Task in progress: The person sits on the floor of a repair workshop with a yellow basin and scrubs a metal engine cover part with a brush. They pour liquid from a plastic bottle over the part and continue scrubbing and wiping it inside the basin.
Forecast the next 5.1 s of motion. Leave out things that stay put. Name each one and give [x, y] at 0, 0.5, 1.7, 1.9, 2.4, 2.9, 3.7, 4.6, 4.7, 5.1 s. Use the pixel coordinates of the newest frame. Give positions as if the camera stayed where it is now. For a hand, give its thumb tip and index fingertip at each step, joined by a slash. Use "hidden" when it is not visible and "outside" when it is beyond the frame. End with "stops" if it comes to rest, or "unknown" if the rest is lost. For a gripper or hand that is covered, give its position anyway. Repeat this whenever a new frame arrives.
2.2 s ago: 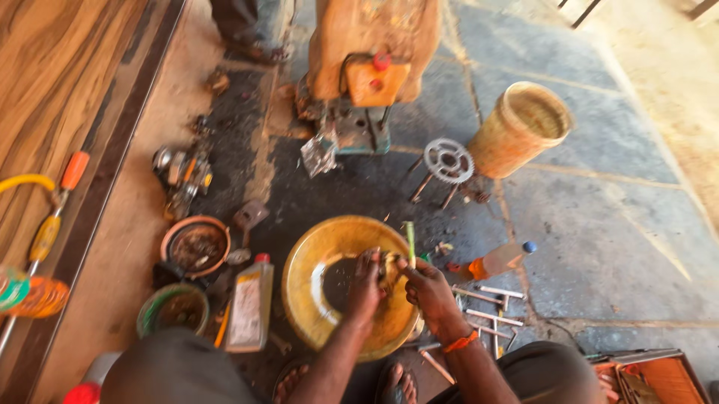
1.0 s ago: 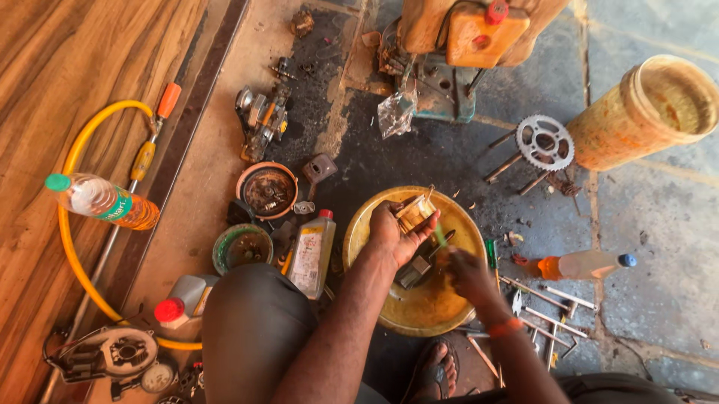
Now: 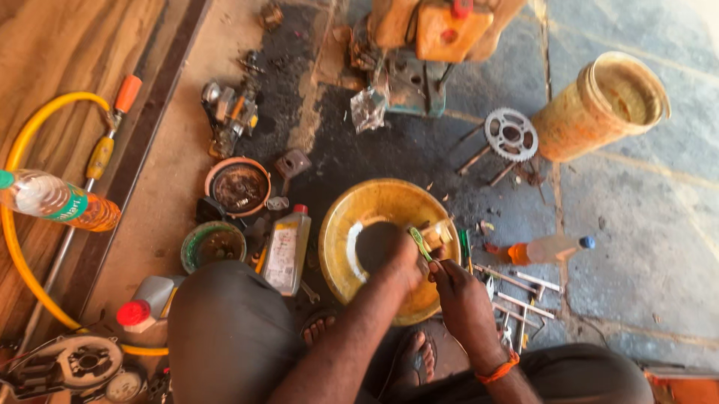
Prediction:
metal engine cover part: [436, 235] [436, 240] [434, 232] [423, 229] [427, 238] [428, 233] [428, 235] [428, 232] [426, 230] [419, 224]
green toothbrush: [426, 254] [432, 264] [425, 265] [430, 256] [429, 258] [433, 260] [432, 258] [434, 260] [430, 262] [453, 257]
left hand: [409, 226]/[425, 226] [410, 227]/[424, 228] [409, 222]/[424, 222] [403, 221]/[415, 221] [401, 223]/[415, 222] [399, 225]/[411, 227] [402, 222]/[413, 225] [402, 224]/[405, 222] [403, 229]/[406, 227] [399, 212]/[413, 213]
right hand: [438, 273]/[438, 275] [439, 281]/[438, 282] [441, 269]/[431, 284] [444, 269]/[446, 271] [441, 273]/[443, 274] [443, 274]/[445, 275] [443, 272]/[444, 274] [441, 275]/[441, 276] [446, 278]/[447, 281] [463, 271]/[455, 286]

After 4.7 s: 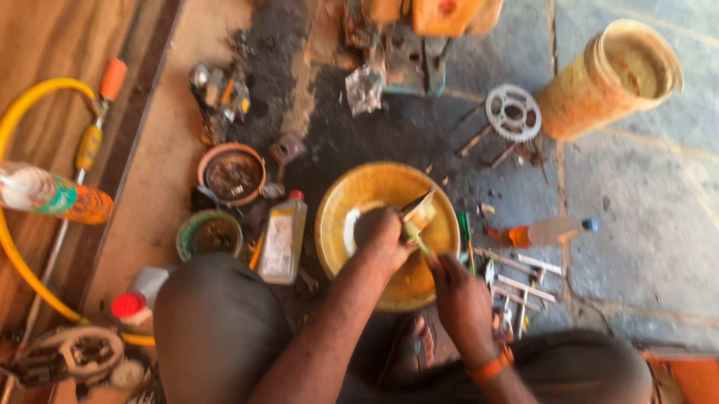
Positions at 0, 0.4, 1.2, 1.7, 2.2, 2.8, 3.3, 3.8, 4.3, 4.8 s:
metal engine cover part: [419, 212] [412, 205] [421, 203] [413, 206] [408, 211] [425, 221] [417, 223] [415, 226] stops
green toothbrush: [421, 245] [445, 239] [430, 237] [428, 235] [424, 232] [455, 218] [435, 233] [430, 234] [424, 233] [424, 222]
left hand: [395, 211]/[399, 209] [391, 194]/[405, 195] [396, 198]/[410, 200] [387, 200]/[401, 207] [387, 210]/[396, 211] [428, 199]/[430, 204] [420, 200]/[419, 210] [412, 199]/[418, 213] [408, 198]/[411, 211] [403, 194]/[410, 200]
right hand: [437, 261]/[438, 263] [455, 253]/[447, 268] [441, 260]/[448, 264] [440, 253]/[449, 255] [440, 242]/[449, 246] [457, 234]/[445, 237] [439, 250]/[441, 258] [432, 258]/[436, 262] [427, 255]/[432, 263] [427, 242]/[431, 246]

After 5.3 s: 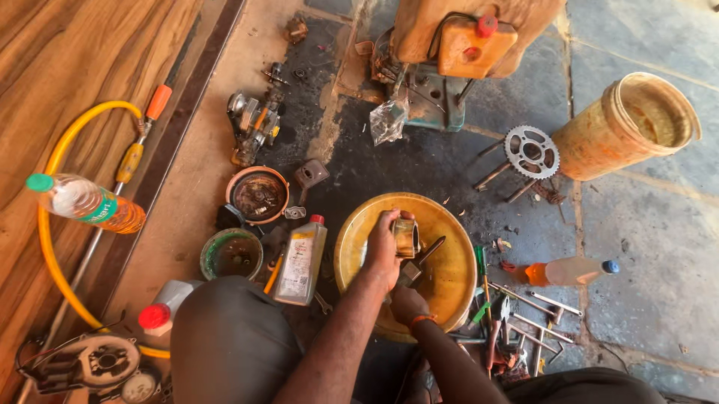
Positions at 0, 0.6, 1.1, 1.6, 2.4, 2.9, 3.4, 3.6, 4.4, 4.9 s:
metal engine cover part: [404, 237] [419, 228] [419, 239] [419, 236] [417, 237] [416, 237] [415, 224] [409, 221] [433, 256] [427, 255]
green toothbrush: [440, 260] [434, 270] [430, 273] [431, 264] [429, 265] [432, 260] [397, 279] [388, 285] [448, 259] [448, 264]
left hand: [395, 211]/[409, 217] [407, 202]/[407, 203] [401, 216]/[400, 217] [401, 214]/[400, 214] [395, 216]/[395, 219] [398, 215]/[398, 220] [402, 192]/[408, 196] [387, 189]/[411, 189] [429, 222]/[440, 242] [425, 220]/[429, 244]
right hand: [390, 290]/[390, 280] [441, 288]/[445, 289] [442, 283]/[444, 284] [441, 282]/[440, 279] [428, 287]/[427, 286] [429, 286]/[433, 288] [408, 266]/[415, 259] [391, 284]/[396, 283] [464, 276]/[461, 260] [450, 275]/[448, 283]

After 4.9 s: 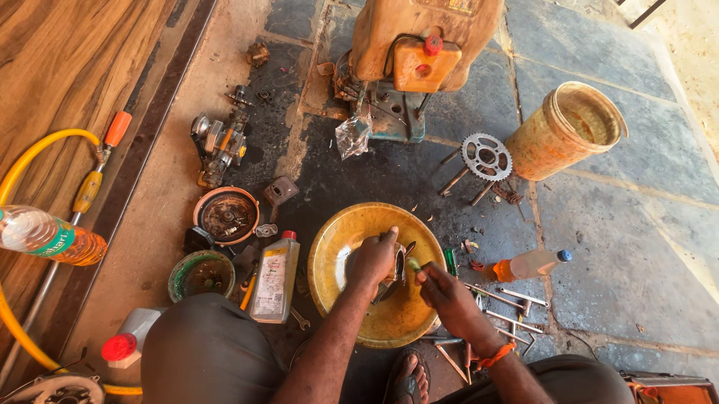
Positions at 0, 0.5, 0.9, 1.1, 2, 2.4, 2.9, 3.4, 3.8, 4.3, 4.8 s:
metal engine cover part: [398, 263] [399, 262] [395, 240] [400, 256] [395, 256] [400, 257] [398, 267] [396, 249] [402, 247] [393, 258] [394, 250]
green toothbrush: [418, 269] [473, 271] [405, 270] [467, 279] [403, 266] [405, 266] [407, 267] [437, 259] [413, 262] [414, 267] [406, 260]
left hand: [393, 230]/[399, 252] [400, 233]/[386, 255] [405, 227]/[398, 240] [404, 226]/[398, 242] [397, 219]/[396, 239] [401, 226]/[399, 243] [397, 239]/[394, 254] [389, 209]/[399, 226] [381, 214]/[398, 226] [375, 229]/[390, 237] [377, 217]/[392, 229]
right hand: [420, 279]/[420, 287] [410, 271]/[417, 256] [398, 268]/[389, 269] [418, 265]/[422, 256] [411, 272]/[408, 270] [408, 276]/[408, 275] [412, 277]/[413, 274] [434, 258]/[431, 272] [414, 263]/[405, 279] [411, 272]/[418, 272] [405, 268]/[405, 278]

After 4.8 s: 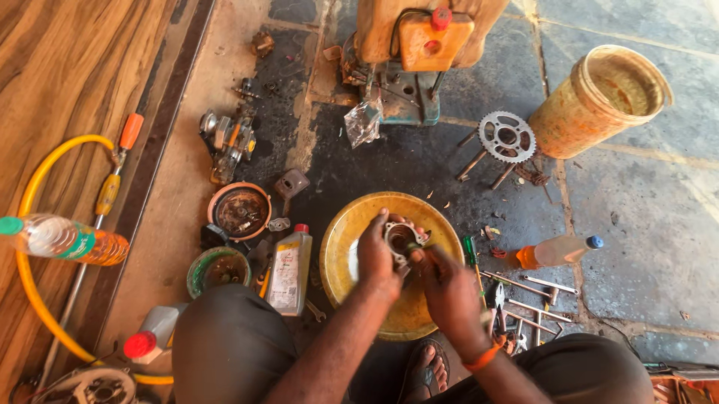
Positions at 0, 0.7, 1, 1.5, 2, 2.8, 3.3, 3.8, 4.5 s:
green toothbrush: [416, 251] [417, 250] [417, 253] [411, 262] [415, 258] [422, 299] [424, 299] [421, 256] [454, 290]
right hand: [414, 260]/[415, 269] [420, 255]/[419, 270] [412, 264]/[412, 276] [420, 259]/[416, 280] [424, 262]/[418, 279] [420, 249]/[412, 267] [422, 260]/[414, 285] [427, 256]/[422, 274] [465, 248]/[447, 267]

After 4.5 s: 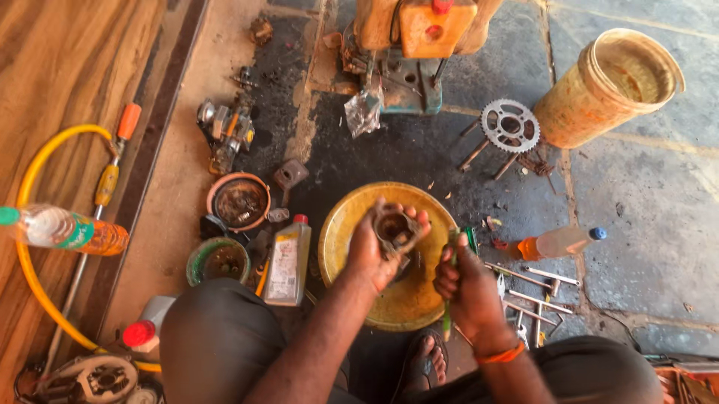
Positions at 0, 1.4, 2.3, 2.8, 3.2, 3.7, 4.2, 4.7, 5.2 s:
metal engine cover part: [394, 228] [405, 235] [409, 237] [392, 229] [418, 237] [413, 250] [392, 233] [376, 212] [382, 215]
green toothbrush: [449, 281] [426, 295] [433, 305] [430, 289] [444, 281] [428, 221] [403, 205] [377, 266] [414, 268]
left hand: [378, 200]/[396, 209] [380, 196]/[399, 212] [380, 200]/[400, 215] [366, 199]/[388, 208] [392, 211]/[414, 213] [425, 231]/[423, 245] [382, 216]/[392, 232] [364, 206]/[385, 196] [373, 195]/[384, 204]
right hand: [461, 238]/[444, 258] [416, 252]/[410, 276] [423, 258]/[419, 282] [438, 249]/[423, 269] [426, 255]/[425, 247] [429, 244]/[429, 228] [401, 231]/[398, 214] [374, 258]/[392, 252] [392, 234]/[394, 244]

